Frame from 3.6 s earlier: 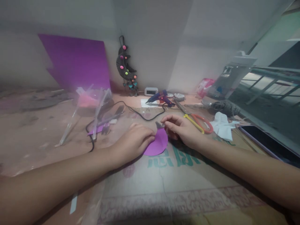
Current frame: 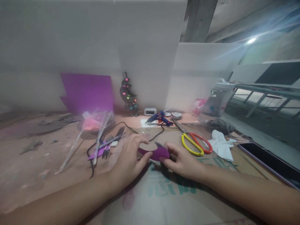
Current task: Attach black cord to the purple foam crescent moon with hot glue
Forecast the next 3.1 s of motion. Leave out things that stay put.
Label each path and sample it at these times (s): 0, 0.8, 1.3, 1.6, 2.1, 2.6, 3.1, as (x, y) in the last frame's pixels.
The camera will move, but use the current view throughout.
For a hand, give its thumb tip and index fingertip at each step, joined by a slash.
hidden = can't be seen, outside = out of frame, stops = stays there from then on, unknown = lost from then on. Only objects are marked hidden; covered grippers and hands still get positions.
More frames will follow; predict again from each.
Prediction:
purple foam crescent moon with gray backing: (158, 154) (162, 147) (159, 145) (159, 142) (159, 143) (160, 142) (158, 144)
left hand: (149, 152)/(149, 146) (154, 152)/(160, 156) (150, 145)/(151, 155) (147, 142)/(146, 152) stops
right hand: (160, 159)/(164, 159) (160, 163)/(157, 160) (162, 158)/(160, 159) (164, 148)/(168, 158) (163, 139)/(165, 146) (164, 138)/(167, 145) (162, 140)/(165, 147)

